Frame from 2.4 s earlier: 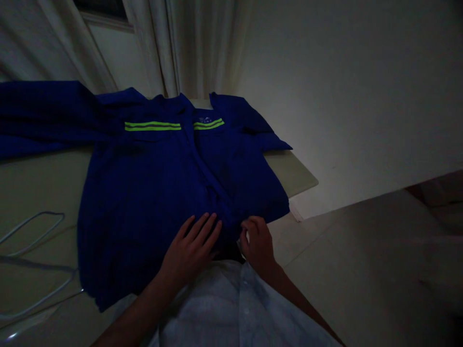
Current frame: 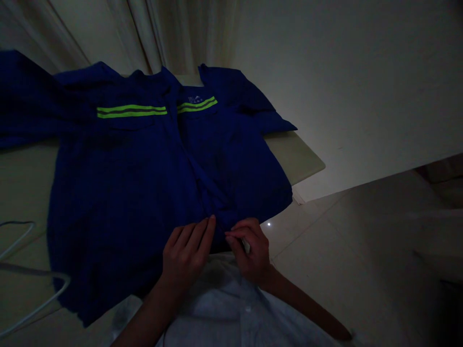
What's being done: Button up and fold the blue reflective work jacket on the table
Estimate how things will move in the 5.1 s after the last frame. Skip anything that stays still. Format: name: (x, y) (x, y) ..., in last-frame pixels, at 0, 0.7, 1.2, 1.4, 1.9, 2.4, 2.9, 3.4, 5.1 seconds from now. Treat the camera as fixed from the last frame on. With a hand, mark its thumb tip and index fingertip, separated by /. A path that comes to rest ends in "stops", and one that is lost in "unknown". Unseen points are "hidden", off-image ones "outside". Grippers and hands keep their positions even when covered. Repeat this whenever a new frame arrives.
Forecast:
blue reflective work jacket: (172, 173) (172, 173) (172, 171) (172, 172) (170, 174) (168, 178) (170, 184) (174, 185) (174, 174)
left hand: (206, 231)/(217, 217) (199, 239)/(209, 228) (212, 245)/(221, 237) (213, 245)/(221, 237) (214, 248)/(225, 242) (210, 254)/(222, 246) (208, 250)/(227, 241) (222, 246)/(231, 241) (224, 234)/(224, 227)
right hand: (232, 235)/(228, 236) (234, 236)/(228, 235) (232, 234)/(228, 236) (230, 234)/(226, 238) (222, 229)/(221, 234) (219, 233)/(223, 232) (228, 235)/(227, 234) (211, 193)/(211, 191) (182, 127)/(183, 128)

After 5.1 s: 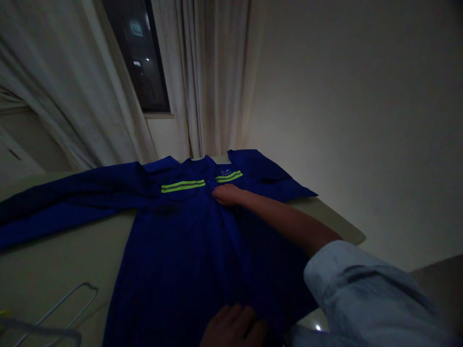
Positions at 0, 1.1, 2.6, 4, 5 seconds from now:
left hand: (266, 331)/(264, 318) (236, 247)/(227, 221) (228, 219)/(223, 209) (223, 215)/(222, 208) outside
right hand: (218, 198)/(217, 198) (216, 197)/(217, 197) (217, 202)/(221, 200) (215, 204)/(213, 196) (269, 345)/(261, 337)

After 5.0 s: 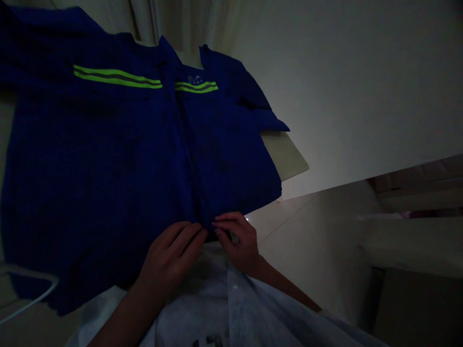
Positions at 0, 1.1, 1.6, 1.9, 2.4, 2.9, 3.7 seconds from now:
blue reflective work jacket: (163, 159) (160, 159) (160, 163) (163, 167) (177, 165) (167, 135) (167, 138)
right hand: (219, 229)/(212, 225) (225, 230)/(211, 228) (223, 229)/(211, 227) (222, 230)/(208, 228) (194, 125)/(194, 127) (166, 71)/(161, 69) (157, 77)/(153, 77)

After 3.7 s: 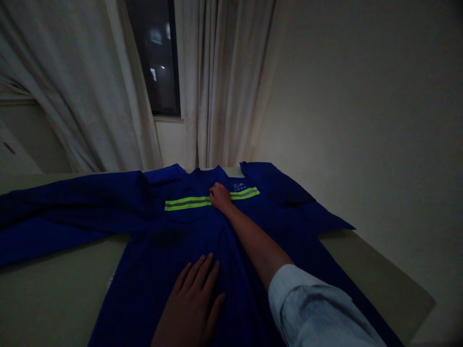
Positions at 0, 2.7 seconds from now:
blue reflective work jacket: (217, 253) (218, 263)
left hand: (220, 293)/(222, 263) (168, 230)/(187, 216)

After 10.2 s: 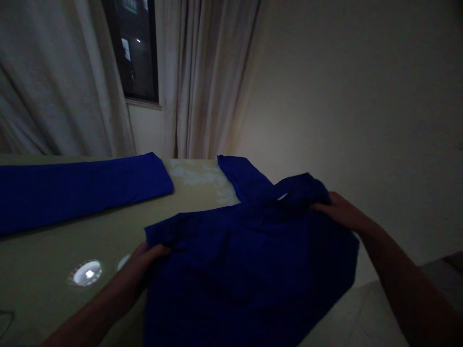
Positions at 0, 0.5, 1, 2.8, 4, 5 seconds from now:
blue reflective work jacket: (246, 265) (260, 186) (261, 190) stops
blue reflective work jacket: (78, 190) (78, 190) (55, 191) (176, 295) (108, 293) (181, 259)
left hand: (176, 247)/(176, 238) (240, 251)/(236, 234) (145, 199)/(141, 193) (110, 306)/(121, 290) (166, 315)/(176, 266) (164, 304)/(173, 268)
right hand: (306, 204)/(308, 203) (229, 178)/(236, 169) (228, 233)/(227, 217) (296, 237)/(292, 229) (154, 137)/(153, 131) (242, 185)/(246, 179)

